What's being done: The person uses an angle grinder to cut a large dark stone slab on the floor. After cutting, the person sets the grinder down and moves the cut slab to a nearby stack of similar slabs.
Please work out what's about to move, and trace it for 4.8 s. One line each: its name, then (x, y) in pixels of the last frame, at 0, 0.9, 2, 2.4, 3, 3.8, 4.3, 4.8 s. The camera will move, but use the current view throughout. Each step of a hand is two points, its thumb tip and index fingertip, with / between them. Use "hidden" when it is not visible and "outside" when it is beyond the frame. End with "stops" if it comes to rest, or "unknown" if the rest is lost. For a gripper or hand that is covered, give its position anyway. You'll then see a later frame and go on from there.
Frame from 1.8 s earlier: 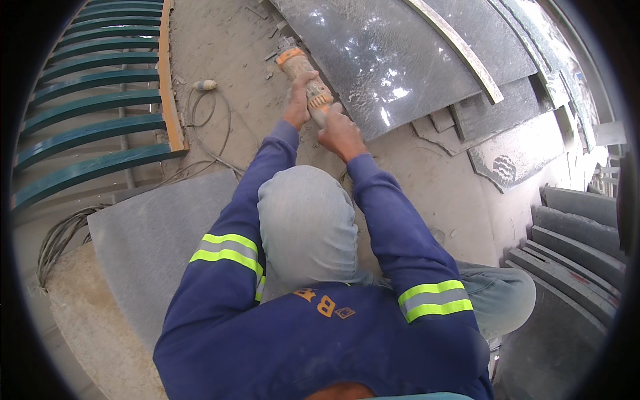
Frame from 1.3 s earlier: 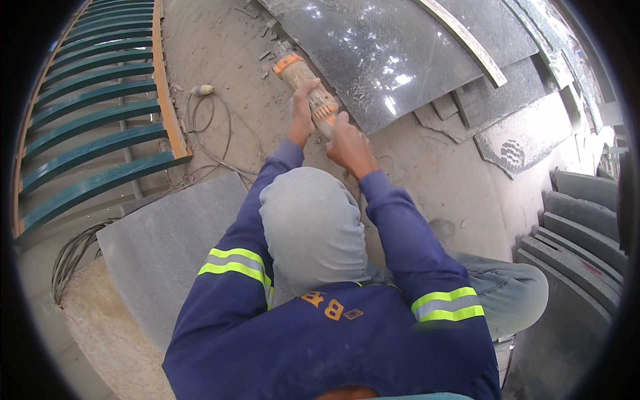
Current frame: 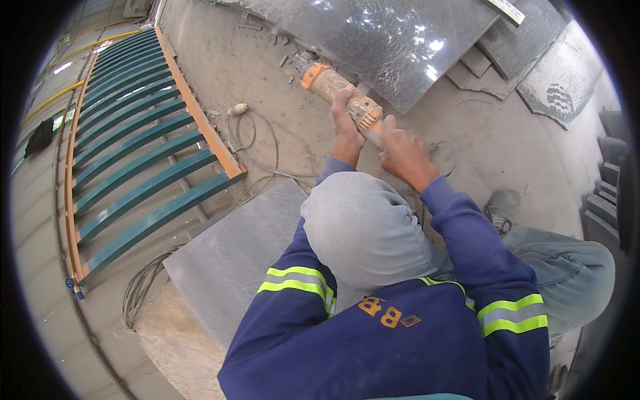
dusty orange angle grinder: (341, 94) (336, 90) (349, 103) (354, 105) (319, 97) (324, 77) (332, 85) (318, 71)
left hand: (349, 88)/(356, 89) (338, 81)/(346, 80) (356, 95)/(362, 95) (362, 100)/(367, 99) (320, 88)/(333, 88) (328, 66)/(335, 69) (338, 75)/(344, 78) (323, 61)/(329, 63)
right hand: (386, 151)/(392, 133) (379, 138)/(382, 122) (394, 159)/(398, 142) (397, 164)/(402, 146) (378, 147)/(381, 131) (370, 124)/(375, 104) (379, 135)/(383, 117) (364, 114)/(367, 98)

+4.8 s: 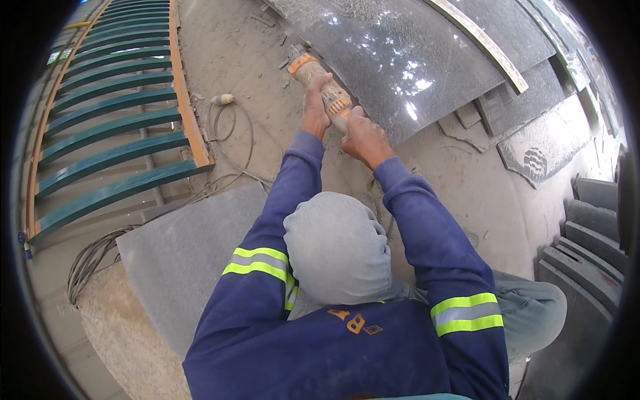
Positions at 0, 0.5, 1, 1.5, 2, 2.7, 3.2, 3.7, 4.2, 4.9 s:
dusty orange angle grinder: (321, 85) (332, 105) (331, 101) (320, 84) (321, 88) (320, 87) (322, 91) (326, 95) stops
left hand: (329, 76)/(332, 80) (341, 95)/(343, 97) (338, 92)/(340, 95) (327, 75)/(331, 78) (328, 78)/(332, 82) (329, 79)/(332, 82) (331, 81)/(335, 84) (334, 86)/(337, 89) stops
right hand: (352, 137)/(359, 123) (363, 161)/(371, 146) (358, 158)/(367, 143) (348, 134)/(356, 120) (350, 139)/(357, 125) (350, 139)/(357, 125) (353, 142)/(360, 128) (355, 148)/(364, 134) stops

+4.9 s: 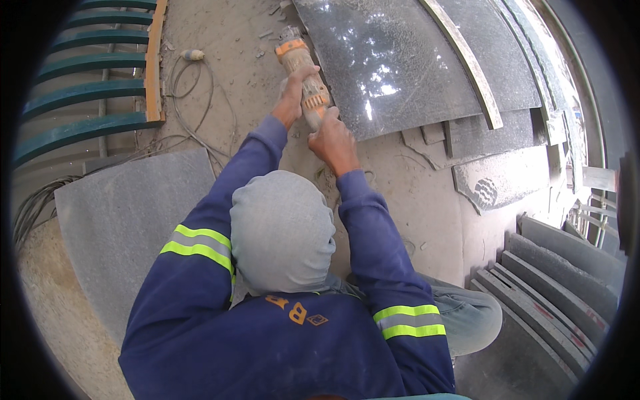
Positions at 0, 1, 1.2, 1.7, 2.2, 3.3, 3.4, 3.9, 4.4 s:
dusty orange angle grinder: (304, 76) (305, 83) (305, 78) (305, 80) (305, 82) (304, 83) (304, 82) (305, 85) (304, 90)
left hand: (315, 69)/(316, 72) (317, 77)/(317, 80) (317, 73)/(318, 77) (317, 73)/(317, 77) (317, 77)/(317, 81) (316, 78)/(316, 80) (315, 77)/(316, 79) (316, 80)/(317, 82) (317, 84)/(317, 86)
right hand: (316, 134)/(331, 122) (321, 142)/(332, 131) (321, 138)/(332, 127) (318, 139)/(331, 128) (317, 146)/(330, 133) (315, 146)/(327, 135) (314, 144)/(326, 133) (315, 148)/(327, 137) (318, 155)/(329, 143)

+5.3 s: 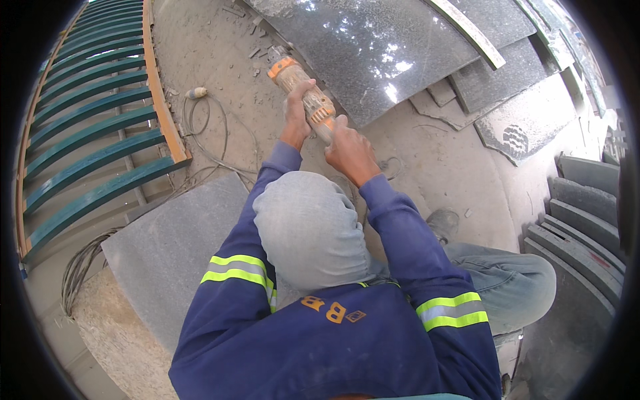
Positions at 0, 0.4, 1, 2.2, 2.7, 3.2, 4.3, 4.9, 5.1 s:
dusty orange angle grinder: (302, 91) (303, 97) (300, 93) (303, 89) (304, 90) (308, 96) stops
left hand: (310, 82)/(314, 86) (312, 88)/(316, 92) (309, 85)/(313, 89) (311, 80)/(314, 83) (313, 81)/(316, 85) (318, 88)/(319, 90) (319, 87)/(321, 90) (321, 91)/(322, 94) (321, 92)/(323, 94)
right hand: (334, 146)/(341, 131) (333, 155)/(343, 140) (330, 149)/(337, 137) (334, 142)/(343, 129) (337, 143)/(345, 128) (341, 152)/(350, 135) stops

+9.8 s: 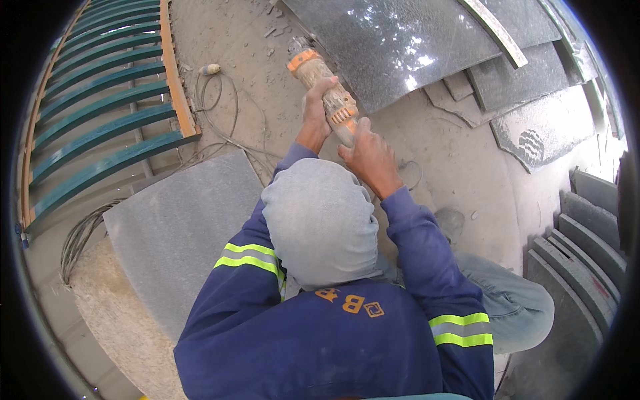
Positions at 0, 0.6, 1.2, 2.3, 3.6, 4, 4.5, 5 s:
dusty orange angle grinder: (324, 87) (325, 92) (327, 96) (329, 104) (331, 102) (330, 98) (328, 91) (337, 99)
left hand: (332, 80)/(336, 84) (333, 84)/(338, 87) (335, 88)/(339, 90) (340, 96)/(343, 98) (342, 96)/(344, 99) (340, 91)/(344, 94) (338, 86)/(342, 87) (346, 93)/(350, 96)
right hand: (344, 149)/(362, 135) (346, 154)/(362, 141) (348, 160)/(365, 147) (351, 170)/(366, 157) (351, 168)/(369, 156) (348, 160)/(367, 147) (350, 155)/(369, 142) (352, 162)/(375, 149)

